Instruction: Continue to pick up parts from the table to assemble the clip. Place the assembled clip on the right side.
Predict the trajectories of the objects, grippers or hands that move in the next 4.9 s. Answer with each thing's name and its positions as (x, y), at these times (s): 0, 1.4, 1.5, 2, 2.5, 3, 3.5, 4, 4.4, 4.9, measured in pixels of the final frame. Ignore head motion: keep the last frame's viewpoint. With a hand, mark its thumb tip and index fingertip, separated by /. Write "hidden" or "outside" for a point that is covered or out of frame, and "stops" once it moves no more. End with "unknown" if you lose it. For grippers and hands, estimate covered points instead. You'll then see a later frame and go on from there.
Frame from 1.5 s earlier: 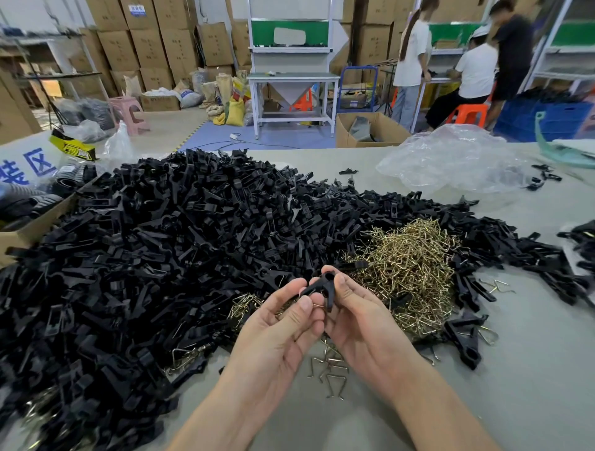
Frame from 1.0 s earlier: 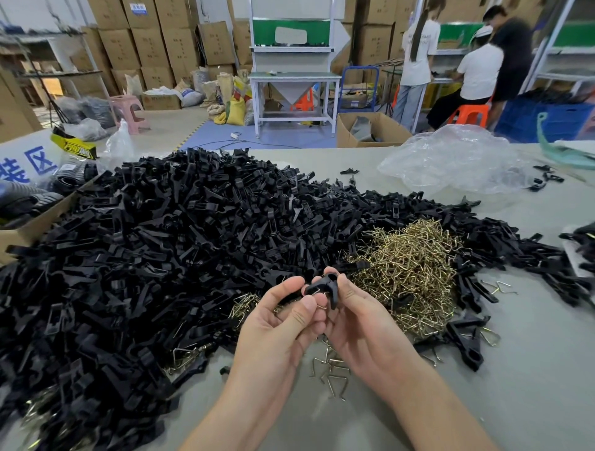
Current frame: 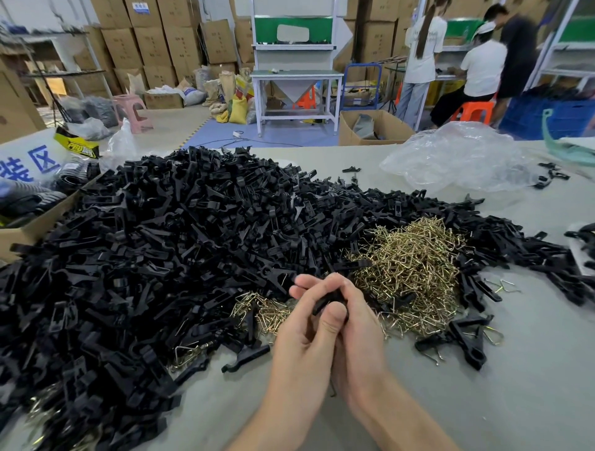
black plastic clip: (330, 300) (410, 295) (495, 287) (576, 260) hidden hidden hidden hidden hidden hidden
black plastic clip: hidden hidden hidden hidden hidden hidden (278, 292) (277, 283) (294, 281) (291, 290)
left hand: (340, 307)/(346, 281) (433, 324)/(420, 295) (525, 308)/(509, 280) outside/(581, 227) (274, 339)/(226, 306) (264, 308)/(254, 285) (271, 298)/(276, 272) (269, 293)/(275, 281) (282, 303)/(289, 287) (277, 303)/(285, 282)
right hand: (338, 283)/(304, 285) (417, 289)/(404, 276) (508, 283)/(491, 263) outside (295, 328)/(284, 290) (294, 306)/(282, 279) (294, 293)/(286, 282) (293, 290)/(281, 280) (307, 278)/(299, 269) (291, 281)/(273, 281)

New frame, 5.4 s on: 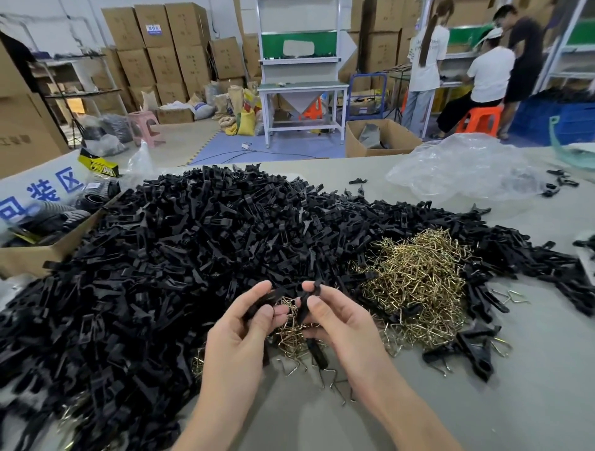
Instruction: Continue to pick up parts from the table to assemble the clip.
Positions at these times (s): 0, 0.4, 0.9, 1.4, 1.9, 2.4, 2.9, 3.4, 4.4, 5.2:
black plastic clip: (308, 301) (294, 308) (299, 311) (295, 313) (293, 309) (293, 307) (298, 311) (331, 288) (303, 305) (308, 299)
black plastic clip half: (263, 302) (277, 300) (274, 310) (278, 311) (286, 305) (287, 304) hidden hidden hidden hidden
brass wire spring: hidden hidden hidden hidden hidden hidden hidden hidden (282, 304) (300, 317)
left hand: (268, 306)/(271, 284) (266, 305)/(276, 285) (268, 314)/(281, 295) (270, 311)/(286, 301) (278, 314)/(287, 294) (277, 314)/(287, 295) (276, 310)/(285, 297) (285, 331)/(284, 331) (273, 309)/(282, 304) (293, 316)/(303, 321)
right hand: (308, 299)/(300, 284) (293, 310)/(288, 289) (300, 308)/(294, 287) (295, 310)/(290, 289) (296, 311)/(290, 288) (296, 311)/(289, 289) (296, 306)/(294, 291) (339, 284)/(334, 272) (310, 299)/(300, 289) (316, 296)/(304, 283)

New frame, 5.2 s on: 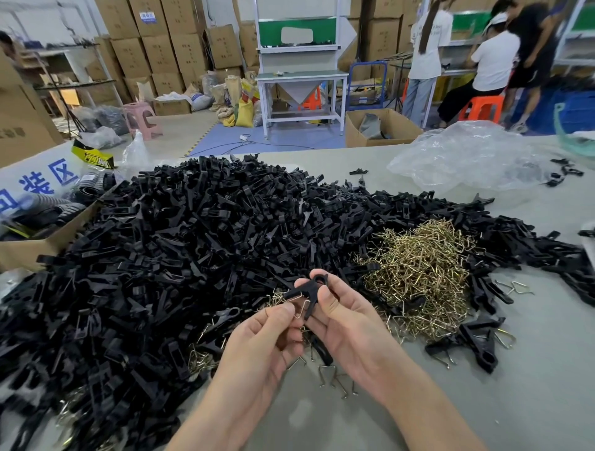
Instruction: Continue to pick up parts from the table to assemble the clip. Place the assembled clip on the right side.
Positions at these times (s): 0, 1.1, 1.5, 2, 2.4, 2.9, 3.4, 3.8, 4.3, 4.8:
black plastic clip: (310, 291) (312, 315) (309, 315) (309, 316) (301, 307) (443, 286) hidden hidden hidden hidden
left hand: (294, 309)/(305, 314) (317, 323)/(318, 287) (315, 316)/(321, 294) (318, 316)/(323, 296) (298, 296)/(313, 333) (450, 294)/(456, 292) outside/(586, 227) (313, 332)/(272, 307) (275, 302)/(268, 298) (233, 277)/(238, 309)
right hand: (318, 288)/(306, 275) (313, 294)/(296, 304) (312, 292)/(299, 307) (312, 296)/(291, 308) (303, 302)/(288, 284) (453, 288)/(464, 256) outside (342, 318)/(335, 275) (304, 301)/(298, 288) (320, 292)/(310, 275)

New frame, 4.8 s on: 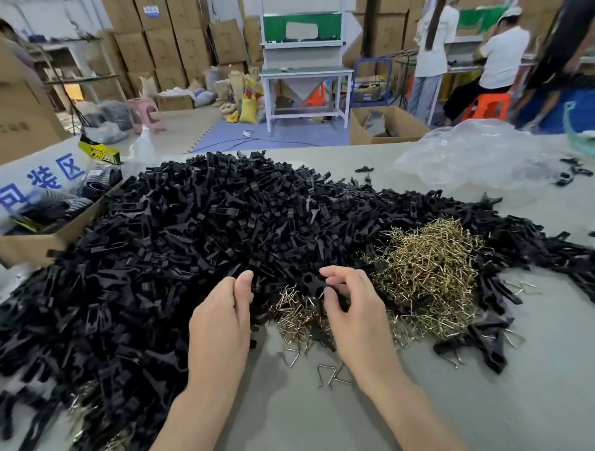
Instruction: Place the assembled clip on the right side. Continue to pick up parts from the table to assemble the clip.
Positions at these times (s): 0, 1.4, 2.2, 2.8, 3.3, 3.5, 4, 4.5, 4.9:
handful of black clips: hidden (286, 240) (321, 267) (356, 279) (481, 207) outside hidden hidden hidden
black plastic clip: hidden hidden hidden hidden hidden hidden (336, 292) (335, 291) (337, 273)
black plastic clip half: hidden hidden hidden hidden hidden hidden (269, 351) (278, 328) (286, 309)
left hand: (243, 274)/(247, 306) (299, 240)/(297, 228) (331, 274)/(334, 269) (353, 292)/(366, 258) (506, 223)/(479, 229) outside/(571, 162) (293, 350)/(267, 321) (285, 295)/(279, 295) (284, 281)/(295, 272)
right hand: (328, 290)/(319, 273) (287, 320)/(281, 304) (290, 332)/(278, 314) (290, 331)/(277, 311) (308, 310)/(305, 296) unknown

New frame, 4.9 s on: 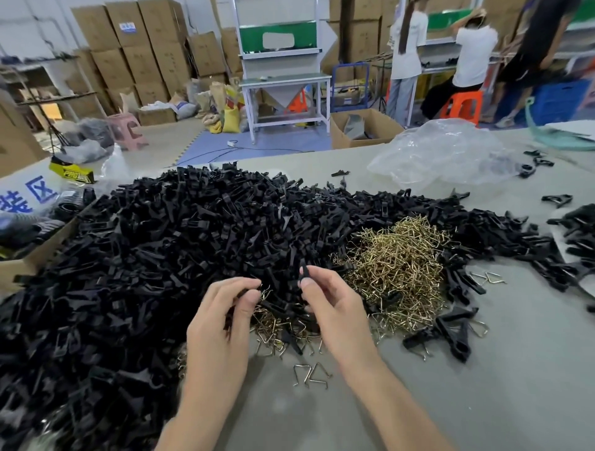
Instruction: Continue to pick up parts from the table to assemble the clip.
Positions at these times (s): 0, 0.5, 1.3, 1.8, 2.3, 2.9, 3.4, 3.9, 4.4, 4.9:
black plastic clip: (304, 277) (288, 286) (272, 293) (272, 291) (273, 293) (278, 297) (279, 299) (310, 270) (299, 274) (279, 297)
black plastic clip half: (255, 316) (263, 293) (267, 293) (266, 291) (267, 293) (273, 296) hidden hidden hidden hidden
left hand: (249, 289)/(260, 280) (261, 297)/(268, 275) (262, 301)/(266, 284) (257, 298)/(262, 280) (258, 298)/(265, 283) (264, 298)/(270, 289) (265, 298)/(267, 291) (268, 330)/(262, 304) (255, 304)/(260, 306) (253, 296)/(255, 276)
right hand: (303, 281)/(299, 268) (287, 295)/(278, 275) (276, 303)/(269, 280) (274, 300)/(269, 276) (273, 304)/(268, 280) (277, 306)/(275, 291) (273, 306)/(268, 278) (303, 289)/(308, 253) (294, 289)/(296, 262) (281, 312)/(274, 275)

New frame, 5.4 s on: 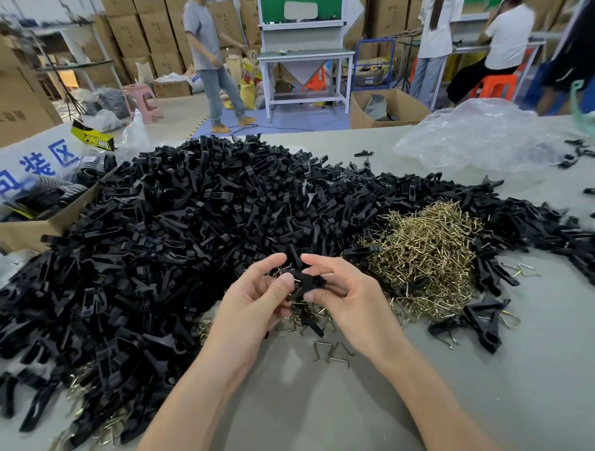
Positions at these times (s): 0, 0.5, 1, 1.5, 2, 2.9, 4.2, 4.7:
black plastic clip: (303, 278) (301, 291) (303, 291) (296, 287) (304, 292) (302, 297) hidden hidden
left hand: (291, 278)/(292, 257) (292, 277)/(316, 267) (290, 276)/(317, 266) (287, 273)/(320, 267) (291, 277)/(322, 272) (294, 286)/(313, 283) outside (322, 309)/(283, 287)
right hand: (305, 294)/(300, 253) (303, 297)/(294, 277) (301, 294)/(296, 277) (297, 295)/(301, 287) (309, 294)/(303, 282) (307, 304)/(315, 291) outside (385, 284)/(372, 261)

